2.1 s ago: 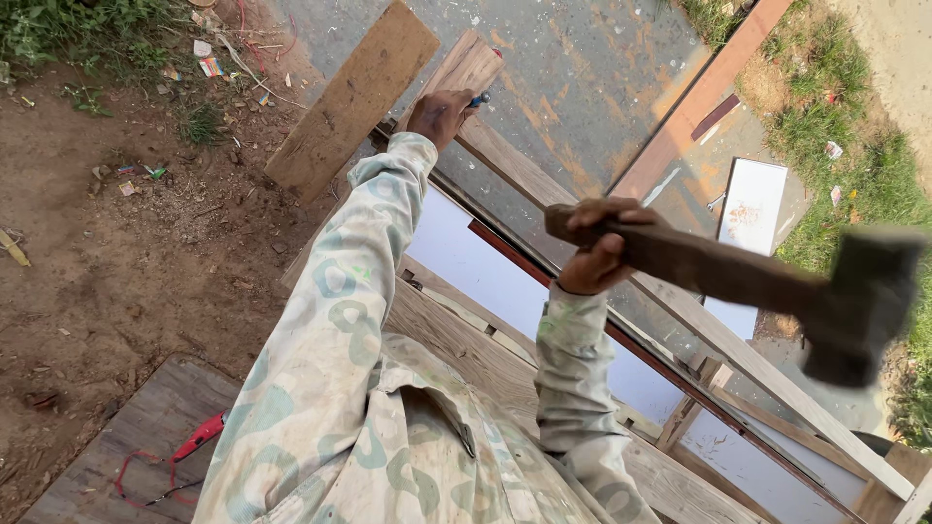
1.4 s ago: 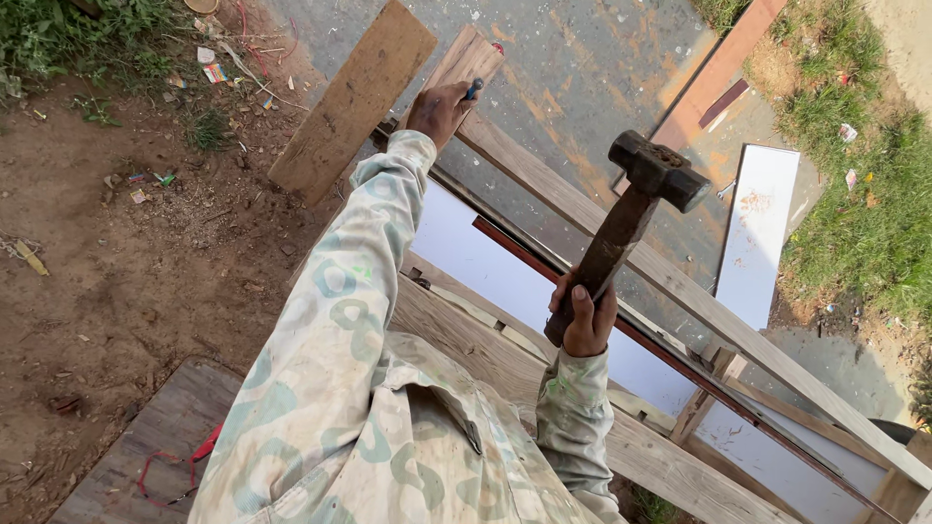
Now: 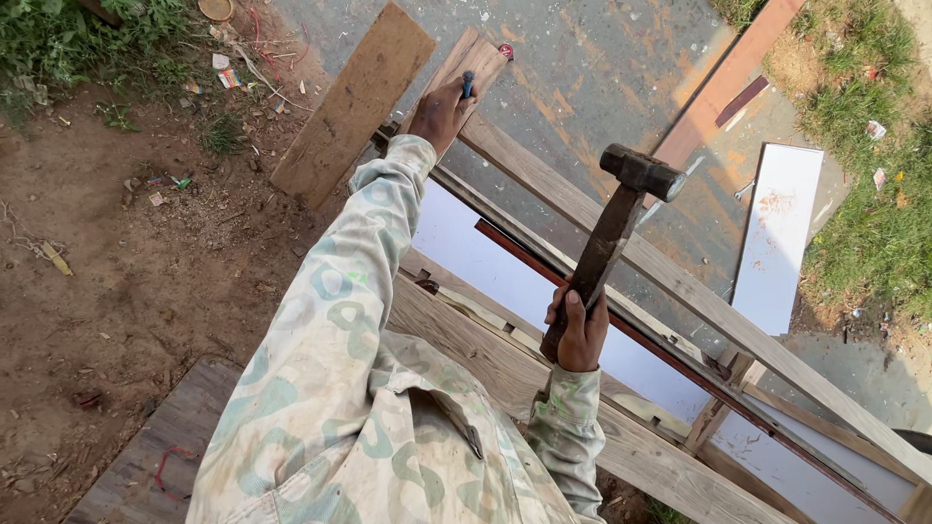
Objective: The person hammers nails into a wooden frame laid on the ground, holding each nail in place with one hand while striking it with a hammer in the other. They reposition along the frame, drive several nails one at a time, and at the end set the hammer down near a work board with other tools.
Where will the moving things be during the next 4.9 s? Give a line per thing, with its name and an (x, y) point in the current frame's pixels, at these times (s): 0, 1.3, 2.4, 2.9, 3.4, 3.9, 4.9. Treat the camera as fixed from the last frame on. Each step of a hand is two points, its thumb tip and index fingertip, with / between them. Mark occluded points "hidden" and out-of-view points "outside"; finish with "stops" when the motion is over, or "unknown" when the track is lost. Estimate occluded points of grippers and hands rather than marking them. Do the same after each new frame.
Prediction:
wooden-handled sledge hammer: (609, 240) (766, 158) (646, 239) (837, 335) (644, 159) (706, 182) (515, 139)
right hand: (576, 290)/(569, 279) (612, 211)/(621, 190) (574, 274)/(594, 251) (689, 282)/(722, 240) (572, 204)/(588, 186) (610, 216)/(634, 192) (522, 188)/(542, 179)

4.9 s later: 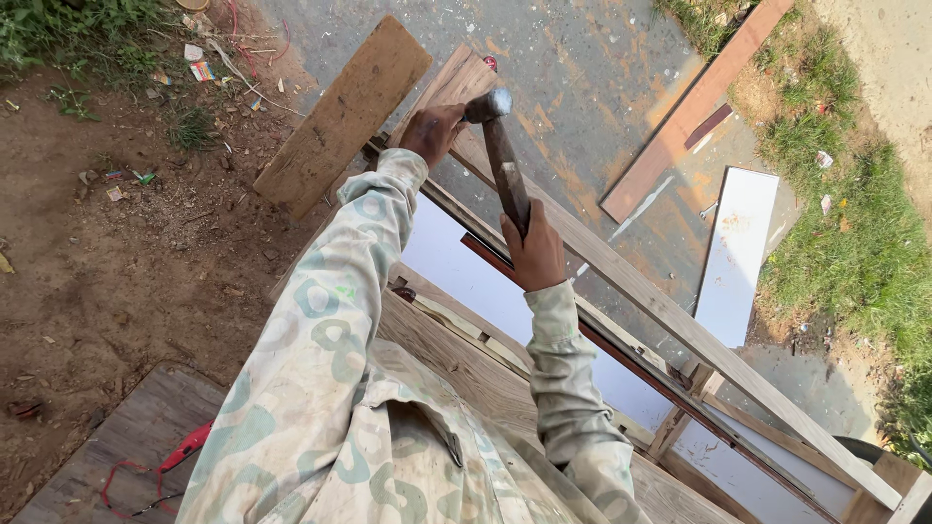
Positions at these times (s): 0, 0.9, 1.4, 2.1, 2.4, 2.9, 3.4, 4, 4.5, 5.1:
wooden-handled sledge hammer: (505, 163) (816, 364) (542, 193) (802, 353) (513, 174) (599, 203) (838, 360) (539, 191) (540, 249) (793, 405)
left hand: (472, 118)/(468, 108) (471, 120)/(467, 112) (467, 112)/(465, 104) (469, 118)/(461, 113) (469, 114)/(461, 104) (473, 116)/(467, 112) (474, 116)/(467, 110) (471, 108)/(465, 103) (458, 127)/(451, 122) (459, 134)/(457, 125)
right hand: (511, 212)/(530, 203) (695, 330)/(738, 288) (527, 247)/(534, 246) (647, 300)/(680, 259) (508, 233)/(523, 229) (575, 256)/(576, 254) (746, 344)/(781, 286) (535, 253)/(539, 253) (524, 295)/(526, 291) (640, 343)/(666, 300)

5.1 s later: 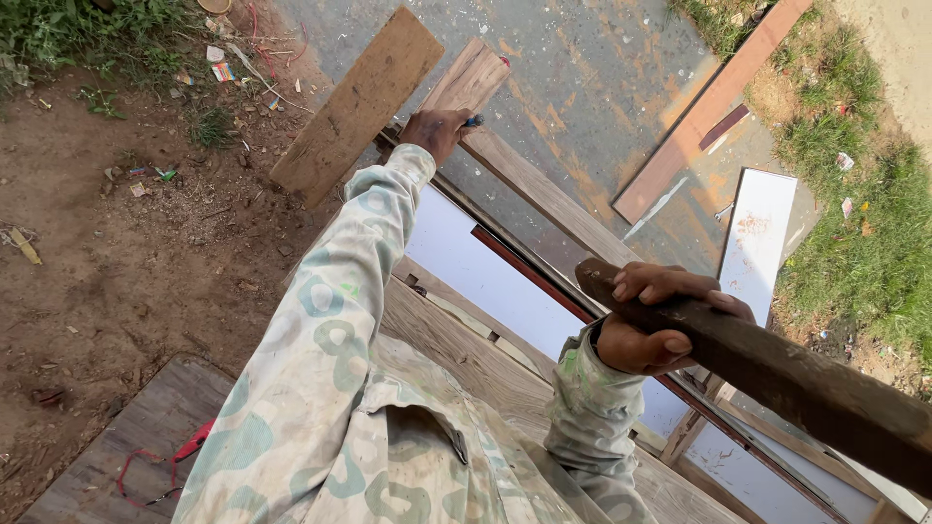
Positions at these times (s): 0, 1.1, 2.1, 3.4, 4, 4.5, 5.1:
wooden-handled sledge hammer: (815, 393) (833, 401) (562, 232) (599, 235) (755, 302) (532, 203) (544, 244)
right hand: (654, 330)/(682, 287) (677, 338)/(708, 293) (545, 275)/(543, 279) (570, 282)/(571, 278) (640, 324)/(655, 281) (519, 259)/(525, 263) (529, 292)/(527, 292)

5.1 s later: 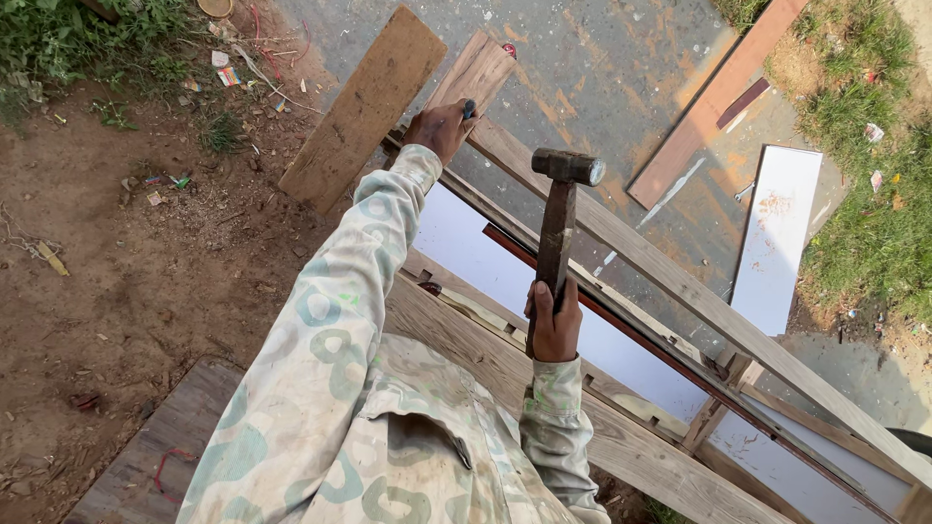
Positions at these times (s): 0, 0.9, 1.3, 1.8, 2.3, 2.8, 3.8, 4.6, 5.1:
wooden-handled sledge hammer: (556, 233) (715, 245) (524, 169) (647, 244) (808, 306) (545, 170) (526, 170) (831, 364) (546, 252)
left hand: (479, 118)/(469, 115) (482, 113)/(471, 113) (483, 110)/(475, 102) (478, 112)/(466, 110) (480, 110)/(468, 109) (479, 109)/(470, 104) (484, 113)/(475, 110) (484, 113)/(475, 108) (476, 99)/(469, 97)
right hand: (542, 284)/(540, 283) (618, 292)/(632, 253) (533, 224)/(551, 213) (585, 274)/(597, 248) (656, 288)/(674, 246) (547, 228)/(564, 223) (528, 219)/(552, 210) (662, 301)/(681, 258) (540, 297)/(546, 296)

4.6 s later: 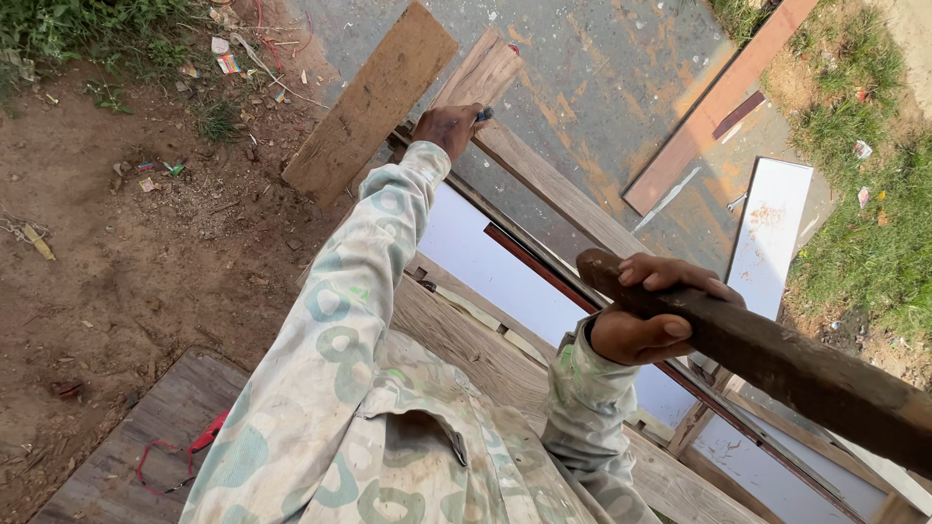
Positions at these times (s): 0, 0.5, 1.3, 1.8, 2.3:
wooden-handled sledge hammer: (815, 378) (544, 257) (540, 400) (453, 424) (395, 517)
blue-handled chisel: (482, 116) (467, 101) (489, 181) (414, 418) (371, 487)
left hand: (488, 118)/(480, 112) (481, 103)/(474, 101) (484, 201)/(483, 211) (387, 439)/(428, 417) (351, 499)/(357, 496)
right hand: (659, 312)/(678, 271) (536, 301)/(542, 300) (497, 401)/(512, 398) (414, 429)/(434, 423) (372, 518)/(378, 510)

